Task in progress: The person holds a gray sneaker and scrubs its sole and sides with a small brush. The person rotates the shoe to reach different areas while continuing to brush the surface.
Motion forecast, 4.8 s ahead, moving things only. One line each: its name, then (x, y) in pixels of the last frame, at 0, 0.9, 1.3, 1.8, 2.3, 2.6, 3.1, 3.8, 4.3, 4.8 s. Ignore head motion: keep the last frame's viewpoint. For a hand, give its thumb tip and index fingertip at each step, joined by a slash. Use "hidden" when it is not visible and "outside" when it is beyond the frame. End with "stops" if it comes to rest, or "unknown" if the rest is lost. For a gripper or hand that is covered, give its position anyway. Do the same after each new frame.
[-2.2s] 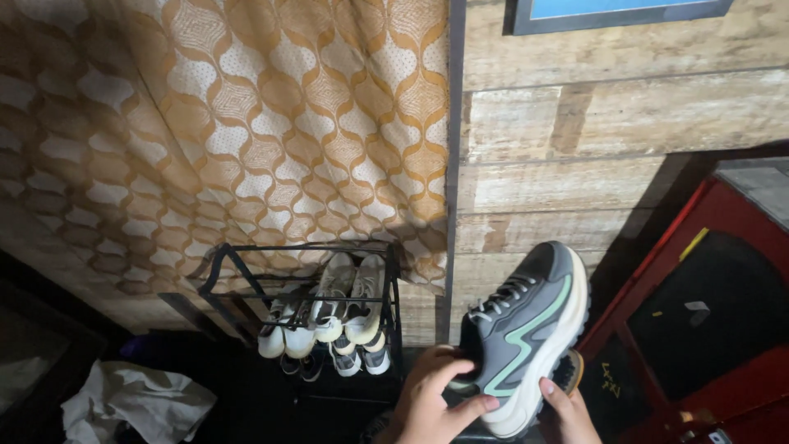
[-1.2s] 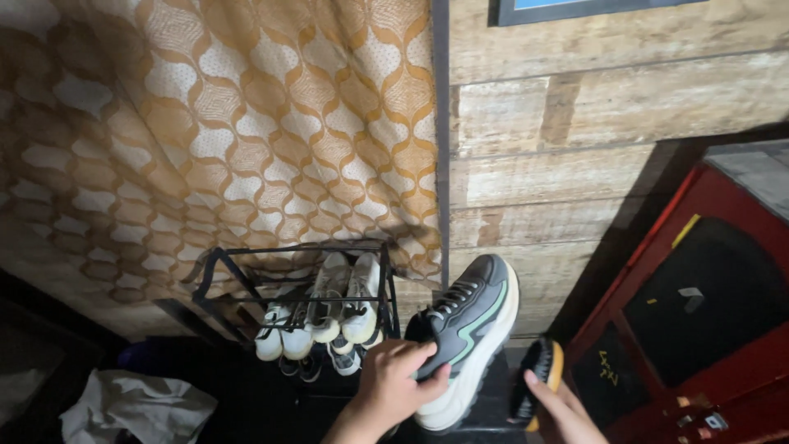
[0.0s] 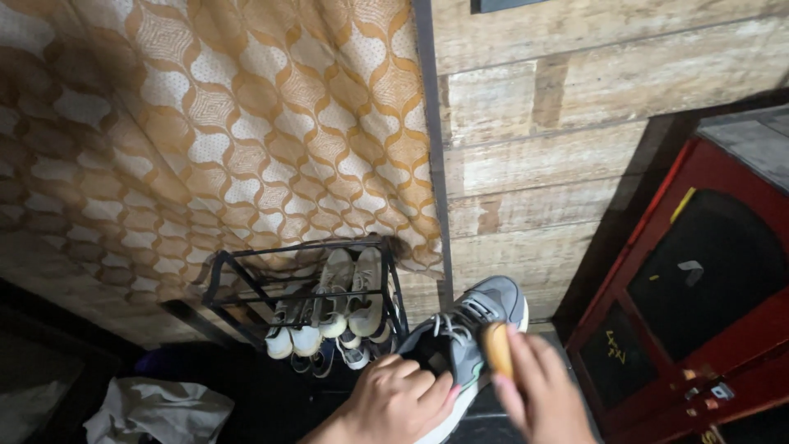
gray sneaker with mint stripe: (462, 348) (460, 342) (459, 343) (462, 350) (484, 360) (481, 356) (480, 351) (486, 349) (504, 355) (499, 360)
small wooden shoe brush: (498, 353) (540, 321) (494, 391) (519, 362) (572, 326) (565, 329) (575, 331) (596, 338) (535, 349) (527, 370)
left hand: (460, 384)/(439, 389) (436, 377)/(422, 381) (432, 377)/(417, 381) (435, 374)/(419, 382) (445, 392)/(428, 391) (458, 402)/(432, 399) (448, 389)/(428, 389) (471, 377)/(440, 362) (494, 374)/(468, 368) (493, 375)/(474, 364)
right hand: (500, 378)/(514, 328) (540, 353)/(556, 312) (499, 421)/(501, 375) (527, 382)/(532, 341) (564, 325)/(557, 315) (546, 330)/(543, 321) (546, 332)/(544, 317) (589, 336)/(586, 320) (519, 370)/(552, 325) (514, 387)/(547, 339)

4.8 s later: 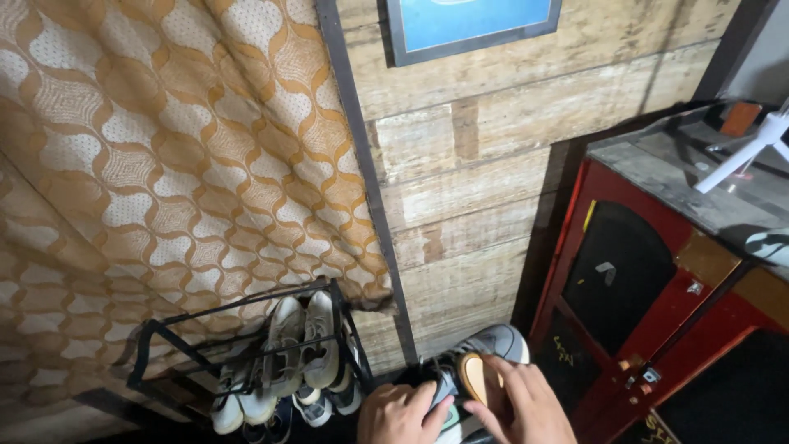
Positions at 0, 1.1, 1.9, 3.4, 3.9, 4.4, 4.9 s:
gray sneaker with mint stripe: (454, 379) (445, 372) (446, 377) (444, 391) (444, 379) (452, 383) (425, 375)
small wooden shoe brush: (480, 384) (482, 398) (471, 409) (522, 347) (543, 347) (557, 351) (561, 346)
left hand: (450, 395)/(431, 388) (428, 395)/(407, 388) (426, 397)/(408, 391) (425, 413)/(418, 404) (420, 419)/(400, 386) outside/(376, 375) (407, 431)/(351, 393)
right hand: (471, 403)/(492, 350) (483, 416)/(498, 373) (473, 427)/(482, 384) (498, 354)/(516, 321) (508, 357)/(528, 336) (526, 356)/(540, 325) (580, 331)/(555, 318)

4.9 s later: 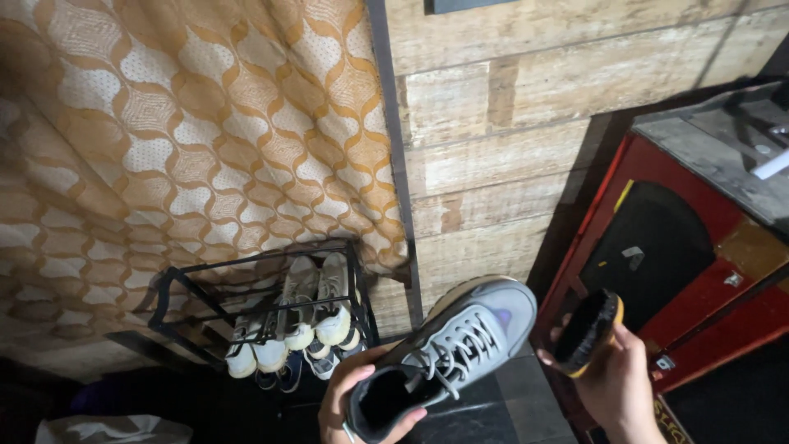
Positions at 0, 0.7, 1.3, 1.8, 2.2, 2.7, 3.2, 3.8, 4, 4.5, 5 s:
gray sneaker with mint stripe: (448, 355) (448, 360) (456, 360) (473, 362) (460, 366) (427, 353) (431, 362) (421, 345) (428, 348) (421, 335) (434, 351)
small wooden shoe brush: (588, 333) (543, 328) (548, 322) (566, 311) (542, 311) (541, 320) (552, 303) (539, 327) (549, 305) (488, 379) (542, 306)
left hand: (425, 409)/(371, 368) (429, 421)/(388, 385) (402, 399)/(412, 393) (416, 407)/(426, 399) (420, 416)/(425, 401) (404, 403)/(345, 375) (394, 406)/(344, 364) (389, 391)/(345, 355) (392, 394)/(349, 355) (394, 376)/(358, 349) (404, 388)/(368, 354)
right hand: (611, 320)/(584, 303) (538, 353)/(557, 309) (548, 350)/(562, 307) (569, 334)/(575, 297) (549, 335)/(549, 292) (544, 336)/(542, 301) (556, 323)/(561, 282) (534, 357)/(547, 316) (546, 332)/(565, 289) (491, 405)/(490, 364) (538, 332)/(561, 288)

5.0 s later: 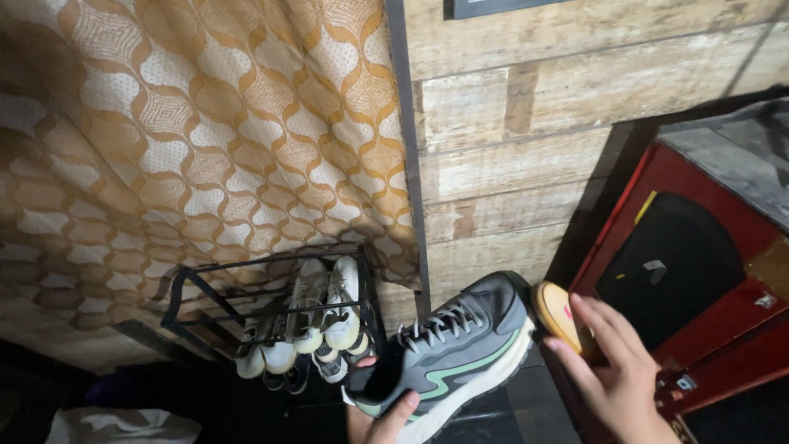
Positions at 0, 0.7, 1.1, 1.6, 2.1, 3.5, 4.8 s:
gray sneaker with mint stripe: (444, 360) (447, 362) (444, 366) (435, 340) (438, 333) (460, 320) (431, 323)
small wooden shoe brush: (557, 319) (576, 305) (560, 333) (538, 344) (510, 346) (543, 333) (502, 358)
left hand: (412, 397)/(376, 361) (412, 402)/(374, 362) (413, 404)/(376, 364) (410, 380)/(368, 353) (414, 368)/(377, 347) (437, 350)/(399, 327) (397, 360)/(364, 331)
right hand: (552, 347)/(578, 302) (566, 330)/(594, 287) (548, 361)/(578, 315) (528, 378)/(556, 332) (502, 372)/(531, 334) (529, 360)/(563, 324) (500, 390)/(523, 337)

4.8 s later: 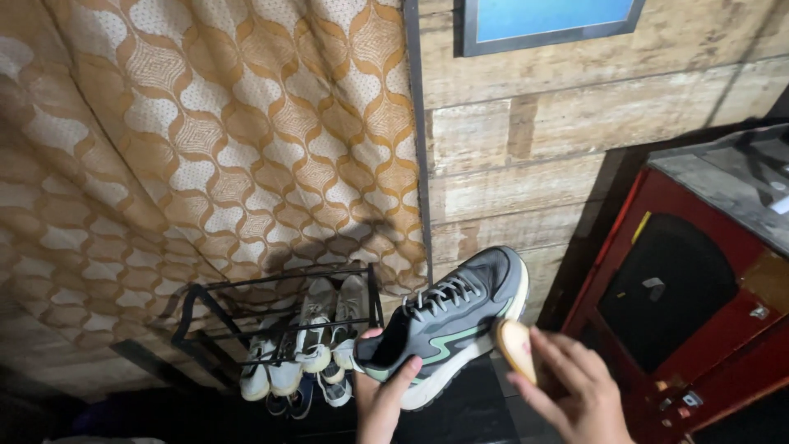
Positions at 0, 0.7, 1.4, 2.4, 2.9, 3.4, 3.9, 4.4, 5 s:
gray sneaker with mint stripe: (446, 324) (448, 334) (464, 333) (487, 349) (474, 362) (435, 349) (397, 342) (382, 343) (374, 352)
small wooden shoe brush: (517, 352) (551, 308) (559, 325) (560, 309) (521, 302) (477, 313) (470, 338) (437, 355) (486, 351)
left hand: (416, 359)/(383, 333) (420, 365)/(387, 335) (437, 364)/(404, 336) (447, 399)/(444, 354) (447, 371)/(448, 346) (396, 369)/(395, 344) (369, 365)/(364, 344) (366, 375)/(357, 359) (358, 375)/(343, 361)
right hand: (516, 381)/(535, 331) (545, 331)/(567, 289) (551, 319)/(553, 299) (536, 317)/(540, 289) (501, 313)/(509, 278) (470, 333)/(488, 278) (465, 364)/(482, 309) (438, 380)/(443, 330) (485, 375)/(489, 328)

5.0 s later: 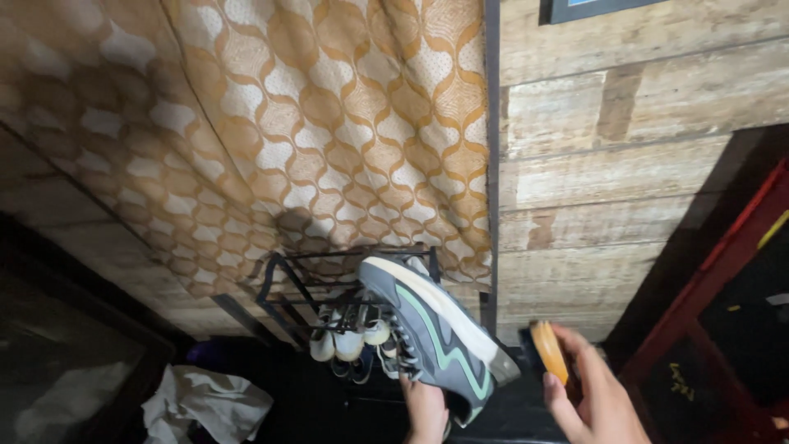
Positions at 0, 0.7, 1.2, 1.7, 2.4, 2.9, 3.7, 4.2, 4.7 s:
gray sneaker with mint stripe: (429, 337) (426, 338) (462, 342) (442, 352) (422, 352) (429, 359) (435, 357) (413, 348) (429, 352)
small wooden shoe brush: (546, 354) (511, 367) (552, 354) (537, 352) (555, 339) (546, 359) (545, 348) (557, 336) (544, 348)
left hand: (412, 357)/(398, 341) (420, 356)/(402, 336) (471, 403)/(437, 330) (467, 364)/(436, 339) (422, 367)/(405, 361) (437, 377)/(403, 351) (443, 372)/(422, 355) (396, 364)/(403, 342) (408, 360)/(425, 342)
right hand: (543, 378)/(552, 329) (509, 392)/(524, 336) (540, 373)/(565, 325) (532, 382)/(552, 330) (549, 367)/(572, 316) (547, 384)/(561, 339) (543, 380)/(569, 325) (553, 368)/(578, 317) (536, 376)/(565, 327)

